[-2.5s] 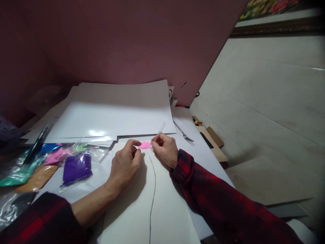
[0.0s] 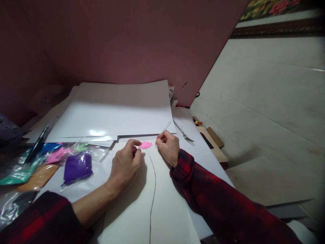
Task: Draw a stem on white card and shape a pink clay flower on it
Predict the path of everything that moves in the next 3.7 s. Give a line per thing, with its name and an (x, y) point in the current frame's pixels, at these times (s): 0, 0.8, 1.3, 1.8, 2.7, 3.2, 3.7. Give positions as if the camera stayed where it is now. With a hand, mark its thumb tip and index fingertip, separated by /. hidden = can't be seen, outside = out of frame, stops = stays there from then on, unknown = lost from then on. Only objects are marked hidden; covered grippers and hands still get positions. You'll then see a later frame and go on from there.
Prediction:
clear plastic fork: (163, 134) (162, 133) (161, 133) (162, 133) (169, 132) (172, 131) (159, 134)
left hand: (138, 151)/(141, 147) (139, 151)/(141, 147) (138, 149)/(140, 146) (138, 150)/(140, 146) (132, 144)/(133, 141) (147, 167)/(148, 173) (144, 168)/(147, 173)
right hand: (158, 139)/(158, 140) (157, 138)/(157, 140) (155, 138)/(155, 139) (156, 137)/(156, 139) (161, 132)/(162, 133) (165, 131)/(165, 134) (153, 138)/(153, 139)

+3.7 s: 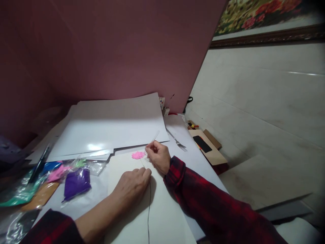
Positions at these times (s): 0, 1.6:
left hand: (140, 178)/(143, 182) (122, 157)/(127, 163)
right hand: (146, 148)/(147, 149) (152, 139)/(152, 149)

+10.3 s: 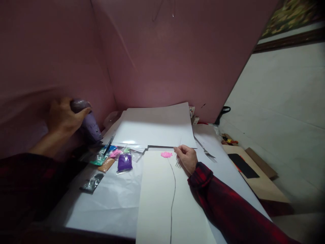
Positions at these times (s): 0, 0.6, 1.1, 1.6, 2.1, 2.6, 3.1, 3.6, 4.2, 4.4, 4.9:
clear plastic fork: (179, 150) (180, 151) (180, 150) (179, 147) (181, 145) (180, 144) (176, 143) (174, 143) (174, 143) (174, 142) (178, 142)
right hand: (174, 147)/(178, 155) (176, 145)/(177, 155) (177, 145)/(176, 153) (175, 150)/(177, 153) (175, 147)/(177, 151) (175, 145)/(176, 148) (173, 146)/(173, 148) (171, 146)/(171, 149) (171, 147)/(171, 149) (171, 147)/(171, 149) (174, 144)/(175, 146)

